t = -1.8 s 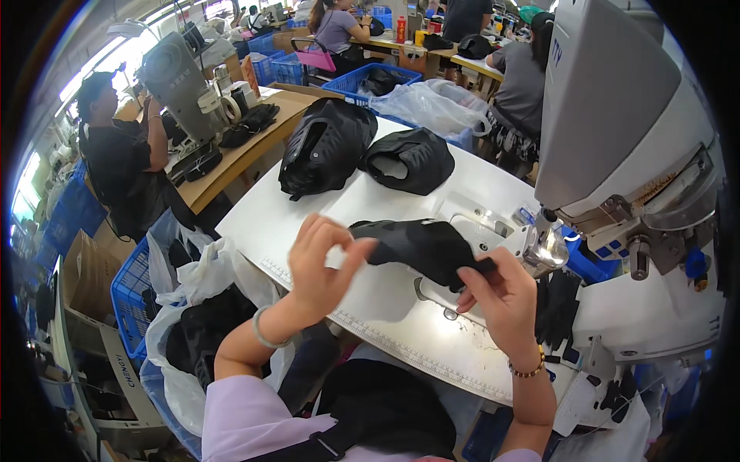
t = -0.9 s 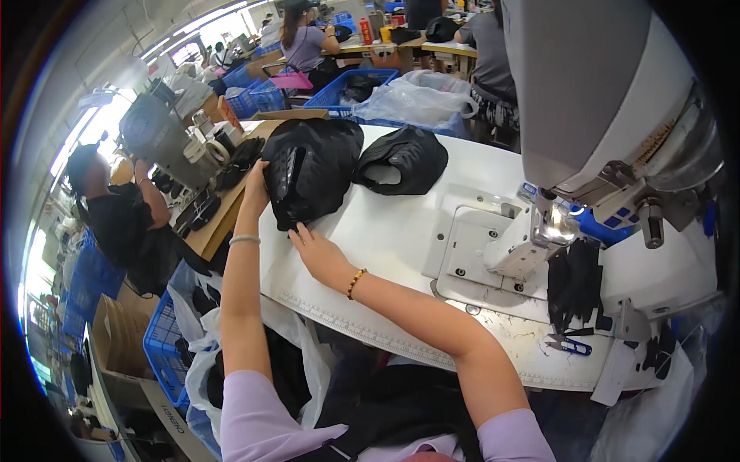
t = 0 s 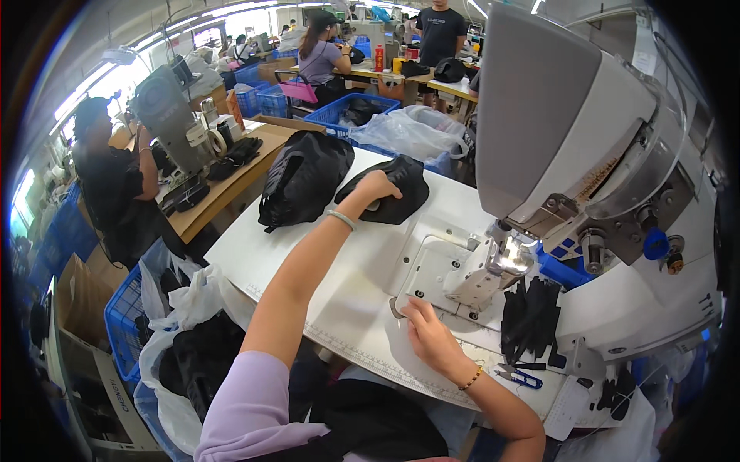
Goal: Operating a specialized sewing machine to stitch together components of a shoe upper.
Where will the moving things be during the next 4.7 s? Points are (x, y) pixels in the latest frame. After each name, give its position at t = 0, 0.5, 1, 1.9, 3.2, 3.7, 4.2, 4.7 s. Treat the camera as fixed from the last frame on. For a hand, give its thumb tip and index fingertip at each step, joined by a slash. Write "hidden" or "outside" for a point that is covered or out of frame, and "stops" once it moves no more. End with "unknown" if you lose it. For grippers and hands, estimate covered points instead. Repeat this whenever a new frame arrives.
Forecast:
black shoe upper: (392, 189) (395, 165) (375, 163) (324, 221) (473, 263) (455, 255) stops
left hand: (398, 197)/(381, 188) (392, 166)/(381, 159) (371, 166)/(365, 160) (299, 209)/(311, 207) (476, 223)/(478, 225) (398, 232)/(395, 210) (384, 210)/(390, 204) (464, 298)/(490, 298)
right hand: (410, 325)/(404, 312) (410, 322)/(406, 311) (394, 270)/(395, 245) (389, 246)/(381, 225) (486, 281)/(477, 277) (526, 289)/(531, 289) (533, 273)/(537, 274) (523, 307)/(533, 300)

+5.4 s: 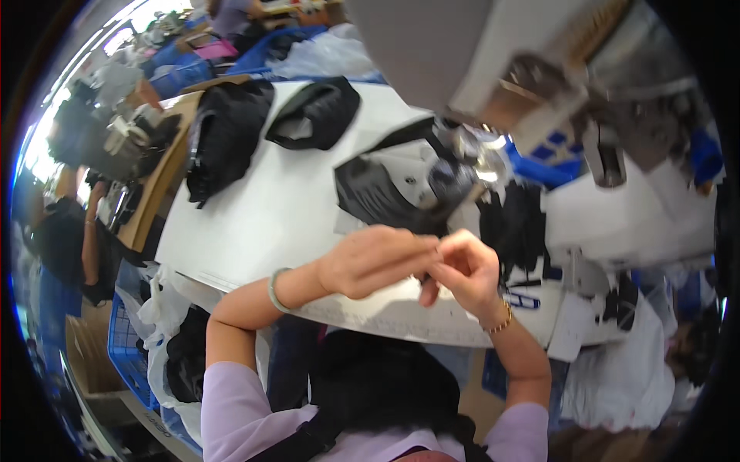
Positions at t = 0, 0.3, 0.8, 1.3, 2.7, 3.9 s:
black shoe upper: (399, 182) (399, 182) (399, 182) (399, 182) (399, 182) (422, 194)
short black webbing strip: (430, 268) (432, 259) (428, 246) (421, 251) (431, 242) (444, 182)
left hand: (410, 271)/(431, 253) (419, 258)/(432, 241) (420, 253)/(429, 235) (414, 246)/(418, 237) (416, 240)/(411, 236) (429, 166)/(423, 172)
right hand: (435, 268)/(434, 254) (437, 267)/(440, 254) (434, 258)/(437, 245) (424, 252)/(434, 244) (433, 257)/(440, 236) (455, 213)/(464, 182)

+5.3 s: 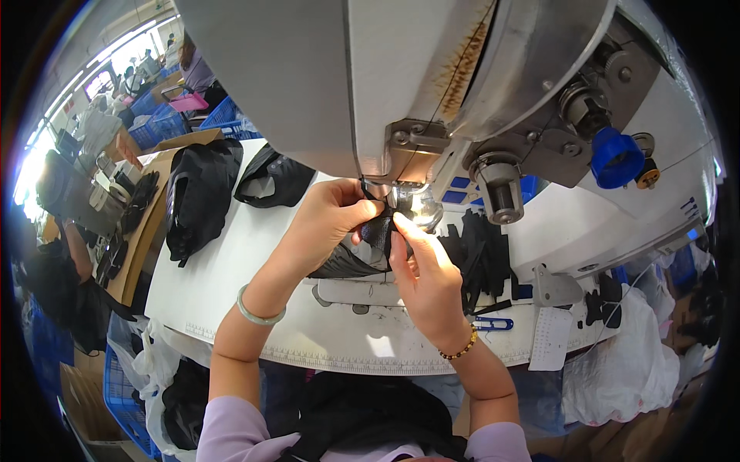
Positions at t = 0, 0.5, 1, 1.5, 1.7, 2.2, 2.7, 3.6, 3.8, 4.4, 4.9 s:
black shoe upper: (364, 240) (367, 239) (365, 249) (364, 253) (366, 252) (364, 255) (283, 269) (281, 290) (276, 286) (279, 296) (195, 207)
short black webbing strip: (388, 217) (388, 219) (406, 223) (407, 235) (410, 229) (408, 236) (290, 250) (300, 313) (298, 320) (274, 371) hidden
left hand: (377, 203)/(382, 208) (377, 206)/(384, 207) (379, 192)/(386, 195) (376, 204)/(381, 211) (377, 199)/(382, 206) (371, 180)/(380, 186) (277, 280)/(291, 248) (279, 286)/(278, 247) (277, 293)/(275, 257) (230, 269)/(239, 257) (152, 194)/(150, 186)
right hand: (394, 247)/(397, 218) (393, 247)/(400, 217) (404, 245)/(427, 239) (399, 259)/(425, 257) (402, 250)/(428, 251) (422, 251)/(444, 245) (312, 272)/(312, 248) (331, 329)/(306, 325) (320, 329)/(306, 323) (307, 380)/(283, 368) (330, 332)/(307, 315)

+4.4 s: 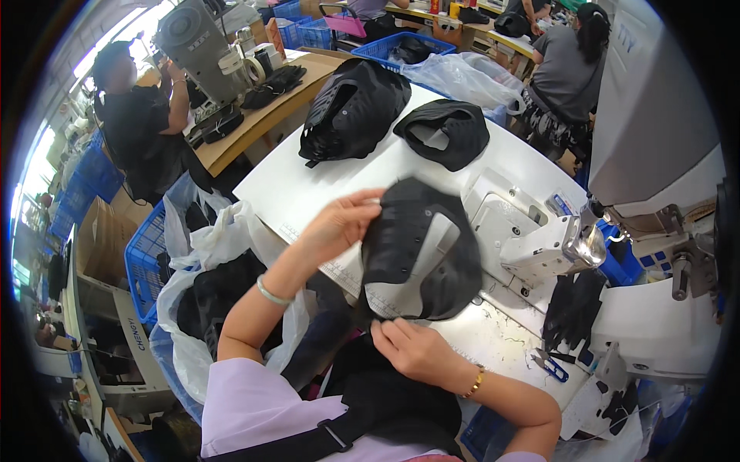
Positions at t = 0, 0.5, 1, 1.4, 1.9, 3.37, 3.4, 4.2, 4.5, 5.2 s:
black shoe upper: (419, 251) (360, 121) stops
black shoe upper: (443, 133) (443, 133) (449, 133) (467, 118) (534, 241) (542, 235) stops
short black webbing strip: hidden hidden hidden hidden hidden (547, 325) (548, 324) (529, 308) (526, 308) (519, 313)
left hand: (373, 198)/(383, 190) (300, 86)/(299, 78) (454, 148)/(445, 129) (452, 112)/(462, 128) (531, 223)/(522, 233) (495, 321)/(513, 323) (496, 320)/(518, 323) (526, 308)/(532, 302) (522, 308)/(527, 302) (519, 304)/(521, 301)
right hand: (394, 341)/(380, 320) (435, 305)/(427, 280) (443, 301)/(439, 284) (465, 287)/(494, 248) (512, 284)/(505, 272) (549, 316)/(557, 325) (549, 317)/(555, 325) (529, 315)/(534, 309) (528, 314)/(533, 309) (522, 319)/(531, 308)

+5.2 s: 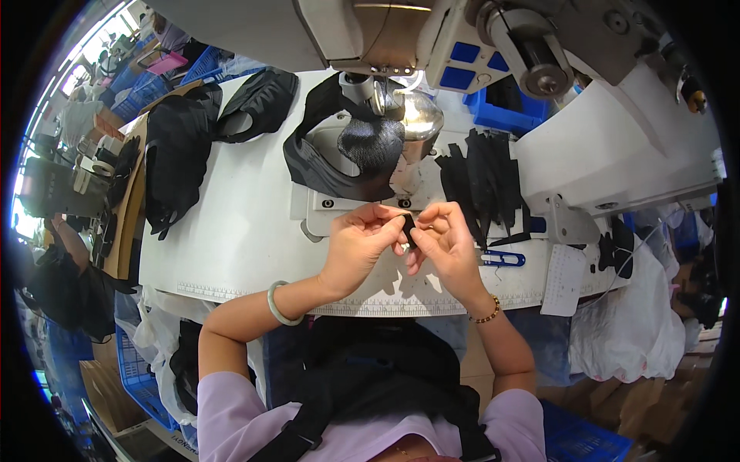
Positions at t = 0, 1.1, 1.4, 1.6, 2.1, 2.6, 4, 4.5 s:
black shoe upper: (345, 142) (345, 142) (364, 152) (369, 149) (365, 152) (364, 153) (355, 173) (358, 177)
short black webbing strip: (408, 229) (344, 128) (383, 139) (383, 135) (380, 136) (385, 139) (406, 141) (406, 156)
left hand: (400, 221)/(404, 216) (318, 139)/(319, 142) (358, 138)/(353, 146) (355, 138)/(351, 146) (356, 137)/(349, 143) (369, 135)/(368, 137) (363, 103)/(373, 117) (365, 122)/(372, 126)
right hand: (414, 234)/(421, 215) (394, 182)/(412, 164) (398, 169)/(418, 163) (399, 175)/(406, 150) (399, 176)/(393, 143) (399, 176)/(392, 142) (401, 166)/(414, 157) (396, 181)/(419, 179)

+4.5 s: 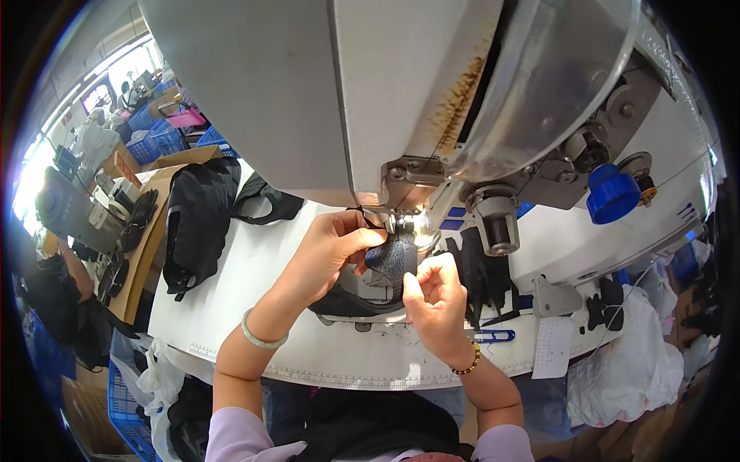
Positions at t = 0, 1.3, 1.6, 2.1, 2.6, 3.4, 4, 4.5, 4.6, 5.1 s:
black shoe upper: (370, 275) (270, 323) (249, 329) (249, 325) (236, 332) (179, 243) stops
black shoe upper: (266, 201) (266, 201) (266, 201) (266, 201) (266, 201) (275, 188) (285, 200) (237, 192) (213, 175) (208, 236)
black shoe upper: hidden hidden hidden hidden hidden hidden hidden (257, 248) (241, 236) (285, 224)
short black webbing strip: (409, 259) (295, 291) (286, 320) (277, 359) (270, 388) hidden hidden hidden hidden hidden
left hand: (377, 231)/(382, 233) (280, 314)/(279, 298) (267, 310)/(265, 291) (280, 325)/(272, 309) (215, 305)/(223, 291) (274, 214)/(263, 203) (272, 206)/(263, 211) (209, 200)/(206, 207) (174, 202)/(182, 204) (158, 240)/(162, 225)
right hand: (401, 279)/(420, 277) (317, 317)/(307, 273) (300, 324)/(292, 315) (306, 347)/(306, 334) (301, 396)/(281, 391) (307, 328)/(291, 315) (322, 272)/(315, 275) (288, 221)/(276, 228) (281, 211)/(272, 219) (295, 223)/(287, 231)

